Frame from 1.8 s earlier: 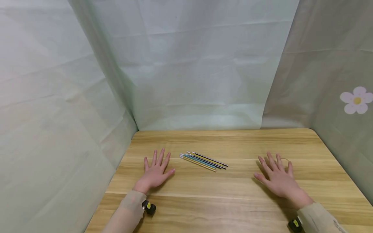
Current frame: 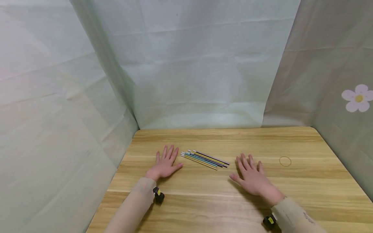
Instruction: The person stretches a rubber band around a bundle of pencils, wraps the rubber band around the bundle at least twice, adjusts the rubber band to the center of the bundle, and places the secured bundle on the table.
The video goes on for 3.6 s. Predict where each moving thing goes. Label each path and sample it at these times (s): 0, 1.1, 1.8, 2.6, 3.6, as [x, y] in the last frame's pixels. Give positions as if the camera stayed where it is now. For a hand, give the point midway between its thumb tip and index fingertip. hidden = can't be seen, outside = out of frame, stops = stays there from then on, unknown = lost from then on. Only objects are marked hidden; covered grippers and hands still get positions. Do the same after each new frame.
left hand: [174, 156] [181, 152] [185, 152] [187, 154] [187, 158]
right hand: [228, 166] [219, 169] [218, 167] [217, 166] [216, 162]

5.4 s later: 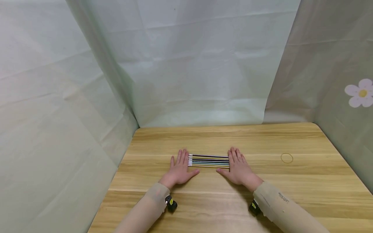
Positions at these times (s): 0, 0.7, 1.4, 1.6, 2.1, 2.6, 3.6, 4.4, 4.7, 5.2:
left hand: [187, 161] [188, 159] [198, 163] [198, 163] [198, 166] [197, 167] [198, 162] [198, 159] stops

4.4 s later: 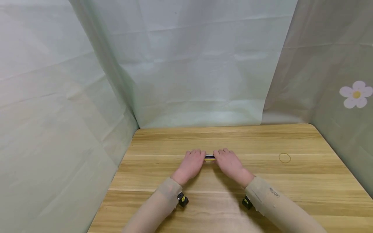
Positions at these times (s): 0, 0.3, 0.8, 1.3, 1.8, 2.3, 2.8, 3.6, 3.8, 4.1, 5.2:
bundle of colored pencils: [209, 157] [209, 157] [208, 156] [207, 155] [207, 155] [206, 156] [206, 155] [206, 156] [205, 157] [204, 158] [200, 159]
left hand: [198, 159] [196, 158] [195, 159] [193, 158] [193, 158] [192, 158] [192, 158] [192, 158] [191, 159] [191, 160] [187, 160]
right hand: [209, 160] [209, 159] [213, 158] [217, 156] [216, 156] [215, 157] [215, 157] [214, 158] [215, 157] [222, 157] [273, 159]

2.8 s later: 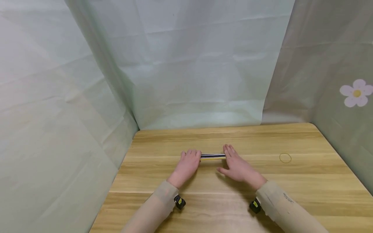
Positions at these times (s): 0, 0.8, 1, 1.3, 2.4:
right hand: [215, 158] [214, 159] [215, 158] [222, 158] [274, 159]

